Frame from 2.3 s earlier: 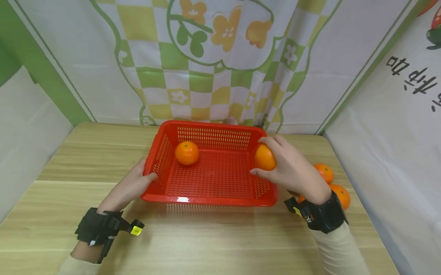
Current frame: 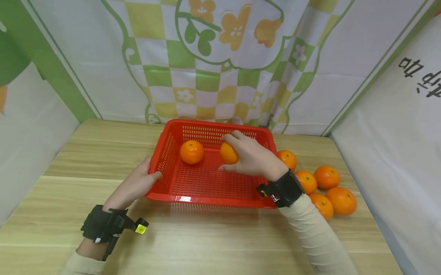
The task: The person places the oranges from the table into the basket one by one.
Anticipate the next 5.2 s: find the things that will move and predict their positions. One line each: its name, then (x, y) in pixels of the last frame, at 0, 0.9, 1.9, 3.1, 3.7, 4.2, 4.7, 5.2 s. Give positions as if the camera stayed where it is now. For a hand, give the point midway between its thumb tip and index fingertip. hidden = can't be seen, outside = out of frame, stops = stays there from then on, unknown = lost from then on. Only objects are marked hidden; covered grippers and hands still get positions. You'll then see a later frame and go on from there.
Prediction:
orange: (231, 152) (212, 160) (195, 169) (184, 176) (181, 180) (180, 181) (180, 180) (183, 178)
right hand: (215, 155) (197, 165) (182, 174) (173, 183) (170, 185) (169, 186) (169, 185) (165, 182)

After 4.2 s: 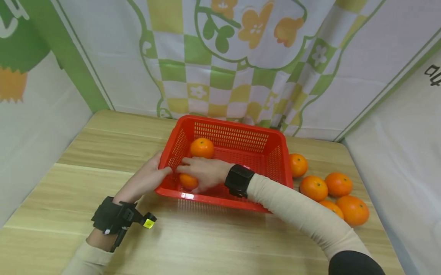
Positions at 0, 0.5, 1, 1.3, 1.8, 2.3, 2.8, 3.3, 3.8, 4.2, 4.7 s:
right hand: (178, 182) (178, 181) (175, 178) (173, 177) (175, 175) (177, 170) (187, 167) (206, 159) (223, 152) (239, 150) (265, 147)

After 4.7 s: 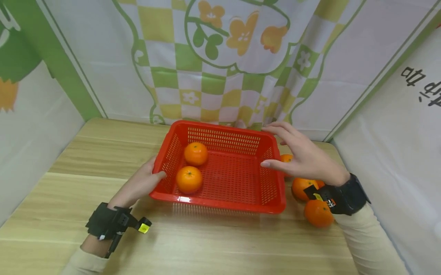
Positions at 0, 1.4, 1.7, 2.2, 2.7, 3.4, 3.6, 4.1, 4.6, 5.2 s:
orange: (319, 213) (319, 213) (319, 213) (319, 213) (319, 213) (318, 213) (317, 216) (313, 219) stops
right hand: (256, 147) (302, 175) (306, 183) (307, 193) (304, 202) (301, 210) (298, 213) (292, 217) (292, 219) (290, 220)

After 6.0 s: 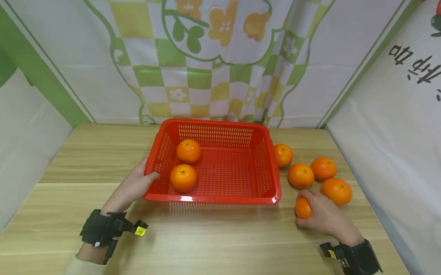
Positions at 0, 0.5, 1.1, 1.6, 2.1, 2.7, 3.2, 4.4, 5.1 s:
orange: (306, 208) (306, 208) (304, 206) (305, 204) (303, 199) (299, 191) (294, 187) (290, 180) (280, 174)
right hand: (289, 209) (288, 208) (286, 206) (286, 202) (285, 198) (283, 192) (276, 187) (271, 180) (263, 175)

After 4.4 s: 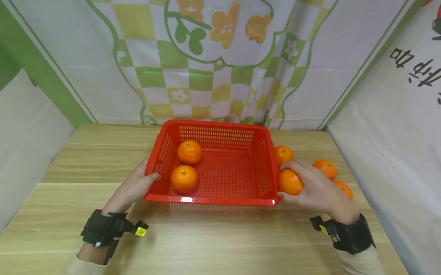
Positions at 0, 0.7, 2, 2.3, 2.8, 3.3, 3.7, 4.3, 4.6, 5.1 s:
orange: (291, 182) (281, 175) (257, 161) (251, 158) (243, 156) (235, 153) (233, 152) (228, 152) stops
right hand: (272, 182) (263, 176) (240, 164) (235, 161) (228, 159) (220, 157) (219, 156) (214, 157) stops

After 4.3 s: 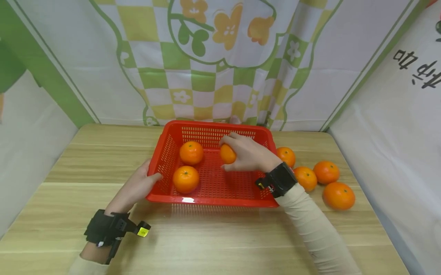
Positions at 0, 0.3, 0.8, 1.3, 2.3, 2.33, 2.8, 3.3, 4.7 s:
orange: (229, 153) (228, 154) (227, 152) (225, 150) (220, 151) (220, 152) (217, 153) stops
right hand: (216, 157) (214, 158) (213, 157) (212, 154) (207, 156) (206, 156) (203, 156) (202, 156) (200, 154)

